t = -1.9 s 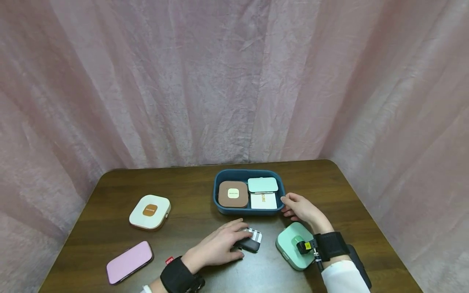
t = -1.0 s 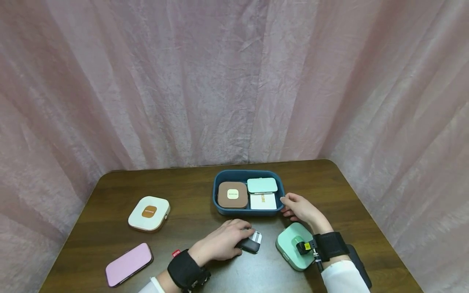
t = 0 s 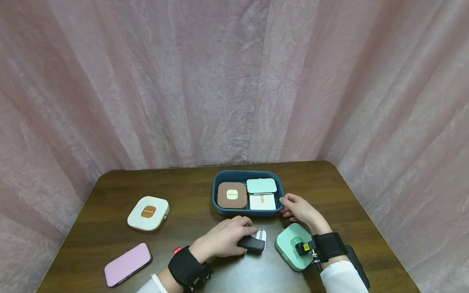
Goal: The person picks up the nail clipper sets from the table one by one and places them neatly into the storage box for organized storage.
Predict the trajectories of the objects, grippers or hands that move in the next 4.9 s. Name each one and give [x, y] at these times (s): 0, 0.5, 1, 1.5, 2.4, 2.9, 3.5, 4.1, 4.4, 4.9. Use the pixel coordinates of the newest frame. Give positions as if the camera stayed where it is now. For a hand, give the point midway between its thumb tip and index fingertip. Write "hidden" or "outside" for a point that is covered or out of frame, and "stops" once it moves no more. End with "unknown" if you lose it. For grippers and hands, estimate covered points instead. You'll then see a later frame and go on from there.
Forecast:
black and plaid nail clipper case: [251, 238] [258, 222] [266, 200] [266, 200] [262, 201] stops
left hand: [252, 240] [258, 223] [266, 202] [267, 202] [257, 201] [256, 201] [239, 188] [212, 196] stops
right hand: [279, 203] [279, 203] [279, 203] [279, 203] [279, 203] [280, 203] [280, 203] [280, 203] [279, 203] [303, 207]

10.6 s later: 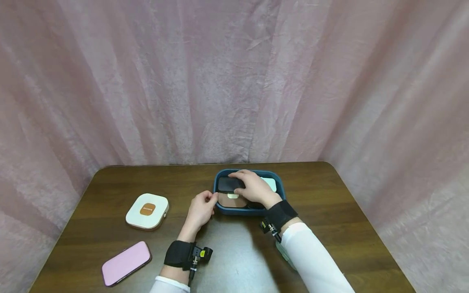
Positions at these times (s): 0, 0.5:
right hand: [230, 182] [275, 175]

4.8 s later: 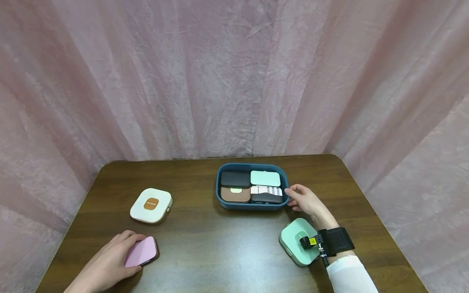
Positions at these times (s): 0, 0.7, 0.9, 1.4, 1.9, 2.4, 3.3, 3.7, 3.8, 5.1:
pink rectangular nail clipper case: [135, 256] [199, 212] [221, 194] [238, 188] [238, 193] stops
left hand: [144, 252] [207, 212] [226, 195] [243, 188] [239, 192] [240, 194] [240, 192] [237, 191] [235, 190] [185, 196]

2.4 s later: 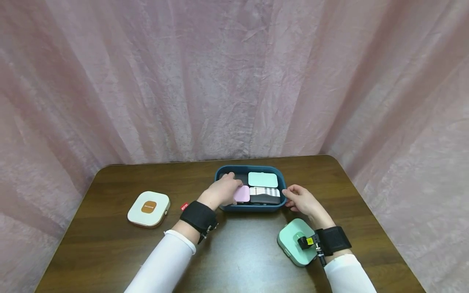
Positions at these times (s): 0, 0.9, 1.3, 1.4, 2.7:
left hand: [238, 195] [238, 194] [234, 192] [232, 192] [183, 198]

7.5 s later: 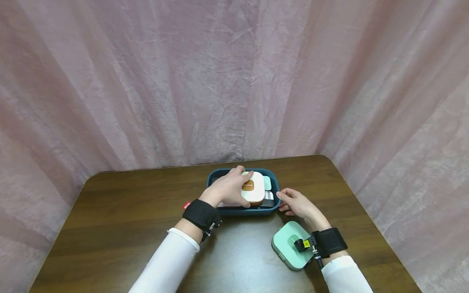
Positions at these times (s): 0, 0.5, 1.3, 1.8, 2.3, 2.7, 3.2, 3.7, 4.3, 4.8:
white square nail clipper case with orange label: [248, 187] [259, 187] stops
left hand: [251, 187] [260, 188] [264, 190] [257, 186] [212, 181] [204, 191] [207, 197] stops
right hand: [275, 196] [275, 196] [275, 196] [276, 196] [275, 196] [276, 195] [275, 195] [281, 215] [279, 237] [279, 238]

